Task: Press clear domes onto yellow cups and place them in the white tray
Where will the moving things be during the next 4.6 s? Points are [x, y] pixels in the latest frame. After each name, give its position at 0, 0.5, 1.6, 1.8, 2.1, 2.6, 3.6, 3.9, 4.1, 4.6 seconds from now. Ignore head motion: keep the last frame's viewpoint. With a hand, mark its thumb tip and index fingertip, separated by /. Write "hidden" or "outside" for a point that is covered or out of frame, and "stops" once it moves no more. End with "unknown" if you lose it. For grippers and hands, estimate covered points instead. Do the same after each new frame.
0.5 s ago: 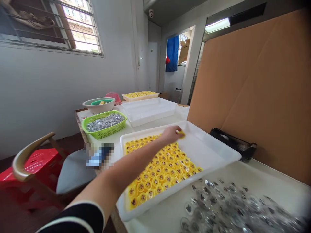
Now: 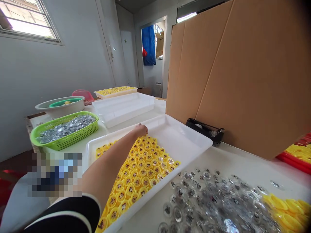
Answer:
left hand: [148, 132]/[147, 131] [155, 129]/[153, 127] outside outside outside unknown

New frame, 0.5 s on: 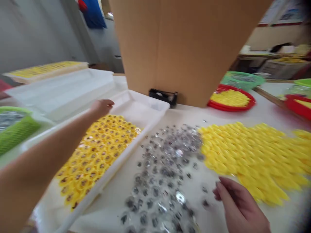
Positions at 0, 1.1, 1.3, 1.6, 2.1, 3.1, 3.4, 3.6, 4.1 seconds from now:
yellow plastic cup: hidden [225, 174] [223, 184] [217, 191] [216, 214] [208, 210] [208, 211] [211, 213] [205, 205]
clear dome with dark print: [205, 204] [222, 215] [226, 227] [264, 229] [241, 224] [224, 224] [216, 218] [218, 218] [206, 207]
left hand: [116, 106]/[115, 105] [224, 177]/[227, 174] [220, 185]/[222, 185] [215, 195]/[221, 189] outside/[217, 213] [210, 226]/[210, 203] [211, 226]/[216, 209] [211, 227]/[219, 206] [218, 220]/[210, 198]
right hand: [219, 187]/[222, 182] [220, 223]/[213, 211] outside/[214, 222] [250, 227]/[238, 206] [228, 225]/[229, 207] [220, 226]/[219, 208] [215, 221]/[212, 208] [220, 222]/[217, 211] [216, 222]/[211, 212]

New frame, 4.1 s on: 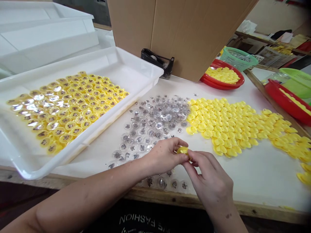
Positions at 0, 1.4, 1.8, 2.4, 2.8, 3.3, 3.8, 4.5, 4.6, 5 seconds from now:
yellow plastic cup: [183, 150] [90, 57] [94, 71] hidden hidden hidden hidden hidden hidden hidden
clear dome with dark print: [184, 150] [89, 55] [94, 71] hidden hidden hidden hidden hidden hidden hidden
yellow plastic cup: hidden hidden hidden hidden hidden [206, 143] [185, 150] [171, 136] stops
yellow plastic cup: hidden hidden hidden hidden hidden hidden hidden hidden [211, 138] [201, 141]
yellow plastic cup: hidden hidden hidden hidden hidden hidden hidden [221, 150] [222, 152] [214, 148]
left hand: [190, 158]/[187, 147] [96, 57]/[92, 55] [95, 70]/[93, 69] [91, 67]/[95, 68] [136, 68]/[136, 67] [180, 149]/[188, 146] [183, 156]/[188, 144] [170, 133]/[173, 131] stops

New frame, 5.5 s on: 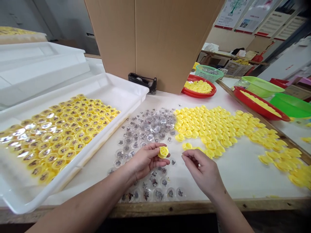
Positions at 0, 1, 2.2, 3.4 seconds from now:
clear dome with dark print: [173, 162] [178, 156] [172, 156] [167, 155]
left hand: [162, 150]/[165, 147] [161, 147]/[164, 145] [169, 157]/[171, 147] [173, 160]/[170, 151]
right hand: [185, 158]/[183, 159] [179, 155]/[177, 150] [174, 161]/[171, 153] [172, 160]/[168, 153]

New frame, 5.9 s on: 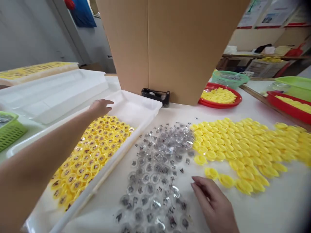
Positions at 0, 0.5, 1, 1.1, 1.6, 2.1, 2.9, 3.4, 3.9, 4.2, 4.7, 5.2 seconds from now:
yellow plastic cup: [211, 173] [211, 173] [211, 173] [211, 173] [211, 173] [211, 173] [202, 203] [197, 198] [204, 208] [202, 203] stops
clear dome with dark print: hidden hidden hidden hidden [183, 169] [223, 205] [222, 214] [205, 201] [208, 211] [208, 207] [206, 206] [205, 209]
left hand: [111, 109]/[113, 105] [87, 109]/[94, 109] [102, 121]/[102, 118] [102, 117]/[103, 113] [106, 120]/[107, 118] [200, 171]/[202, 161] [206, 216]/[206, 199] [210, 222]/[207, 202] [209, 227]/[209, 210] [205, 219]/[204, 200] [204, 219]/[204, 200] [200, 212]/[202, 198]
right hand: [194, 186]/[192, 180] [184, 177]/[182, 175] unknown

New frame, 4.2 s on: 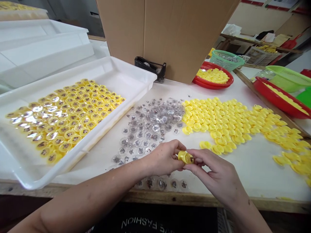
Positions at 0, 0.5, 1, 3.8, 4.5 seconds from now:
yellow plastic cup: [205, 146] [205, 146] [205, 146] [205, 146] [196, 148]
left hand: [186, 166]/[186, 155] [184, 167]/[186, 156] [182, 163]/[185, 155] [141, 89]/[138, 92] [179, 135]/[178, 137]

